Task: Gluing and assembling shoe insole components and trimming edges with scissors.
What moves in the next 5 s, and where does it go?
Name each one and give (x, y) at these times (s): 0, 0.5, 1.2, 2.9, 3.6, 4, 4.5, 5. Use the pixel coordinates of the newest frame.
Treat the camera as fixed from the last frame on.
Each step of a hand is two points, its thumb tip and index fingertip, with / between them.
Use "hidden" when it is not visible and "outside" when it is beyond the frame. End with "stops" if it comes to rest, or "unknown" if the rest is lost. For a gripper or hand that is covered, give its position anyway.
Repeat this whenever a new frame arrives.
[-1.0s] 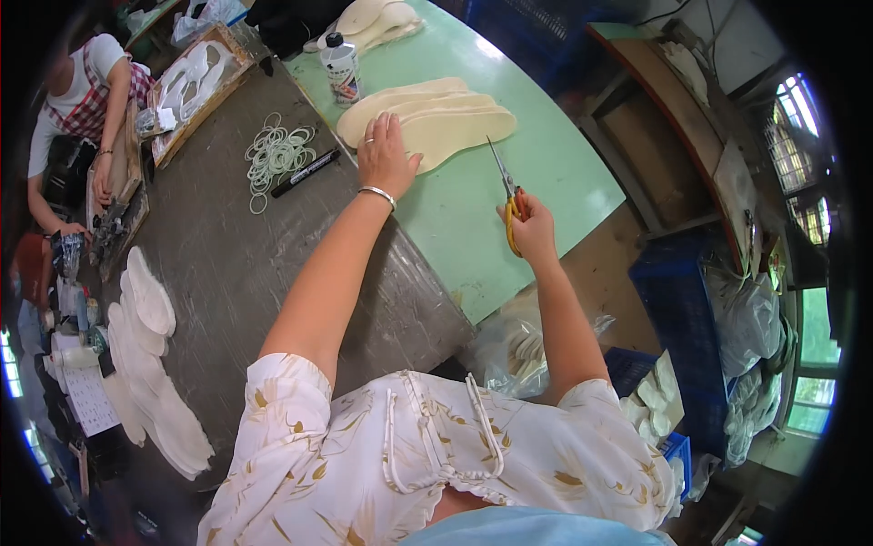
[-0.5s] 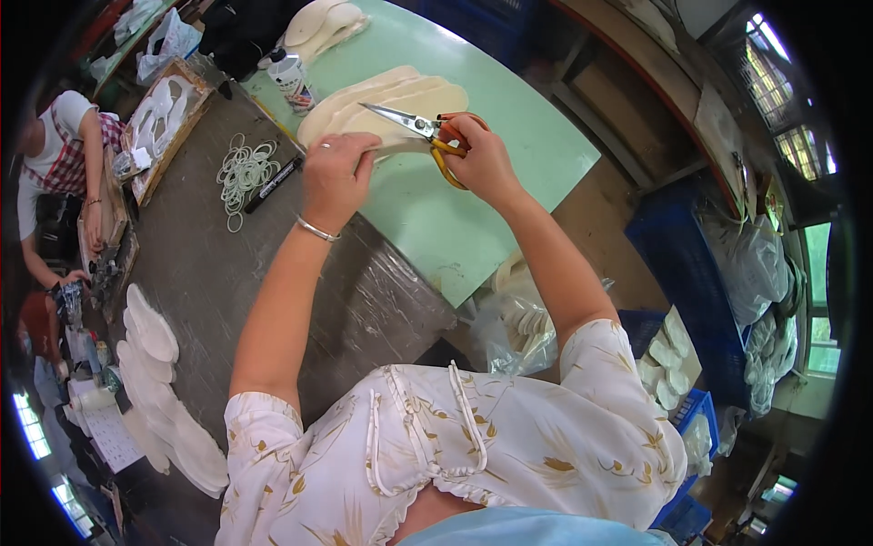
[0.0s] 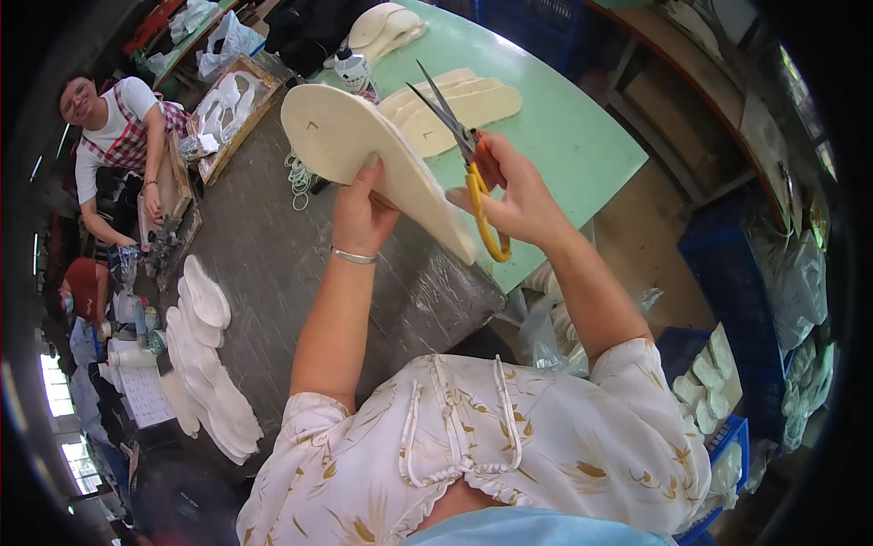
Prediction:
yellow-handled scissors: (471, 156) (455, 215) (452, 217) (564, 202) (478, 89) (470, 141) (509, 171) (432, 62)
cream fleece-lined insole: (375, 157) (352, 162) (351, 160) (414, 162) (457, 131) stops
left hand: (372, 159)/(376, 139) (370, 177)/(381, 152) (369, 177)/(383, 155) (416, 166)/(427, 149) (387, 245)/(358, 222) (357, 297)/(340, 277) (345, 330)/(346, 329) (329, 356)/(324, 346)
right hand: (450, 196)/(470, 169) (448, 265)/(476, 209) (440, 261)/(472, 218) (551, 210)/(546, 216) (483, 107)/(485, 94) (466, 162)/(475, 150) (516, 182)/(521, 169) (439, 70)/(441, 58)

